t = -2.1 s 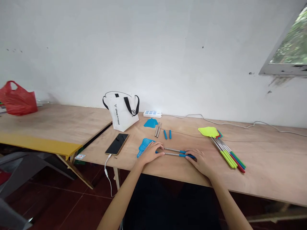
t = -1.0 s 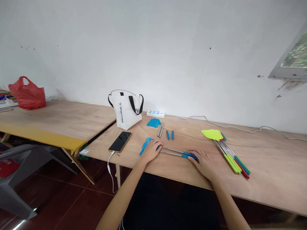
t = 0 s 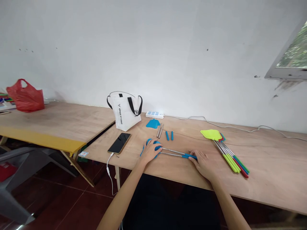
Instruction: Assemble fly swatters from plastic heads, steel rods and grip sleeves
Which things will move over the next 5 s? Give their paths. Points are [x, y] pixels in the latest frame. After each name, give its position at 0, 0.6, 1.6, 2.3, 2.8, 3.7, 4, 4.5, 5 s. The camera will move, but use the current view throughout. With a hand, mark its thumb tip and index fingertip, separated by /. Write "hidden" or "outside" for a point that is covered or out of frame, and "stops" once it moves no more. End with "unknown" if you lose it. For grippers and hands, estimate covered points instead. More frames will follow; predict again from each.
blue telescopic fly swatter: [170, 151] [170, 151] [171, 149] [177, 152] [183, 147] [181, 153] [180, 154] [179, 156] [178, 157]
left hand: [162, 148]/[163, 147] [162, 148]/[163, 148] [167, 149]/[166, 149] [174, 153]/[171, 153] [160, 144]/[158, 146] [173, 150]/[171, 151] [178, 153]/[175, 155] [179, 158]/[173, 157] [178, 157]/[172, 157]
right hand: [190, 157]/[190, 157] [190, 157]/[189, 157] [192, 156]/[189, 155] [184, 156]/[184, 156] [210, 154]/[207, 153] [198, 157]/[193, 156] [187, 157]/[183, 156] [184, 160]/[188, 163] [185, 160]/[187, 163]

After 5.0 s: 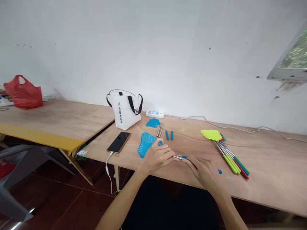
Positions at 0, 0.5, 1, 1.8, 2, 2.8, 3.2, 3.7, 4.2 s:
blue telescopic fly swatter: [178, 158] [181, 156] [180, 157] [191, 149] [191, 150] [182, 152] [181, 156] [178, 157] [178, 158]
left hand: [178, 158]/[172, 157] [177, 156]/[173, 155] [177, 156]/[173, 155] [156, 143]/[152, 145] [156, 144]/[152, 145] [172, 150]/[169, 150] [179, 155]/[174, 156] [178, 158]/[172, 157] [178, 159]/[171, 158]
right hand: [186, 161]/[188, 164] [189, 157]/[192, 164] [188, 160]/[191, 164] [234, 157]/[233, 157] [236, 159]/[234, 158] [203, 156]/[199, 157] [187, 159]/[188, 161] [184, 161]/[186, 163] [185, 161]/[191, 166]

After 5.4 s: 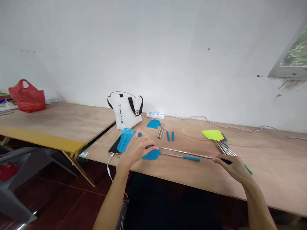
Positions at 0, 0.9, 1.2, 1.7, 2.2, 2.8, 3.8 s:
blue telescopic fly swatter: [181, 151] [171, 157] [169, 151] [167, 149] [170, 149] stops
blue telescopic fly swatter: [171, 155] [171, 155] [171, 155] [171, 155] [171, 155] [179, 153] [179, 157]
left hand: [160, 147]/[154, 148] [179, 158]/[171, 158] [172, 152]/[168, 152] [163, 147]/[165, 147] [169, 157]/[165, 155] [174, 153]/[173, 155] [178, 157]/[171, 157]
right hand: [212, 158]/[213, 162] [182, 159]/[184, 162] [191, 156]/[190, 156] [187, 156]/[183, 152] [189, 158]/[187, 159] [192, 158]/[188, 153] [188, 161]/[190, 161]

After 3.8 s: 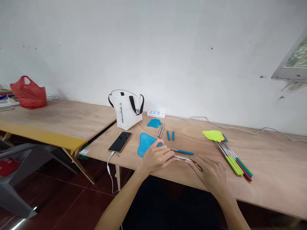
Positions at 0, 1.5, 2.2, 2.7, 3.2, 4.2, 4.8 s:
blue telescopic fly swatter: [180, 157] [182, 153] [192, 150] [194, 152] [200, 153] [182, 158] [176, 155]
left hand: [179, 157]/[171, 157] [170, 151]/[163, 151] [157, 144]/[151, 145] [151, 144]/[146, 146] [156, 144]/[151, 146] [183, 157]/[175, 157] [177, 156]/[170, 155]
right hand: [189, 161]/[190, 162] [204, 159]/[205, 163] unknown

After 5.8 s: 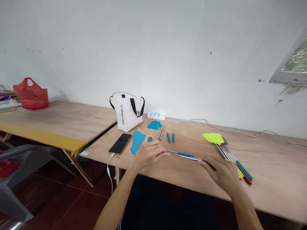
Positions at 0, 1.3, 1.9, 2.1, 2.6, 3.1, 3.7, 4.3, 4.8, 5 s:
blue telescopic fly swatter: [182, 156] [188, 160] [177, 158] [175, 156] [176, 157] [179, 159] [184, 160] [190, 153] [191, 154] [186, 155]
left hand: [168, 152]/[163, 154] [177, 156]/[171, 158] [178, 159]/[172, 159] [177, 160]/[170, 158] [176, 158]/[171, 157] [178, 158]/[173, 161] [180, 160]/[173, 160] [160, 148]/[156, 152] [167, 150]/[163, 151] [174, 153]/[169, 156]
right hand: [199, 162]/[201, 164] [216, 161]/[225, 169] [186, 160]/[191, 166] [185, 161]/[188, 165] [186, 161]/[186, 162] [187, 161]/[187, 164] [191, 161]/[193, 165] [225, 159]/[225, 160] [221, 160]/[220, 160] [205, 158]/[205, 160]

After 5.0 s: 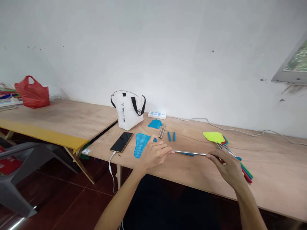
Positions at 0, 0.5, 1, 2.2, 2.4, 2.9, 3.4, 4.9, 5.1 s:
blue telescopic fly swatter: [182, 154] [182, 154] [182, 154] [182, 154] [182, 154] [172, 149] [176, 149] stops
blue telescopic fly swatter: [187, 153] [182, 155] [180, 154] [170, 155] [170, 155] [172, 154] [176, 153] stops
left hand: [175, 151]/[170, 153] [182, 156]/[177, 158] [181, 157]/[174, 157] [154, 144]/[154, 143] [149, 144]/[149, 142] [155, 145]/[154, 143] [156, 144]/[157, 143] [156, 145]/[159, 143] [156, 145]/[159, 141]
right hand: [206, 155]/[206, 157] [188, 157]/[188, 160] [187, 156]/[185, 157] [185, 158]/[183, 157] [185, 158]/[184, 157] [195, 157]/[191, 154] [197, 157]/[198, 157] stops

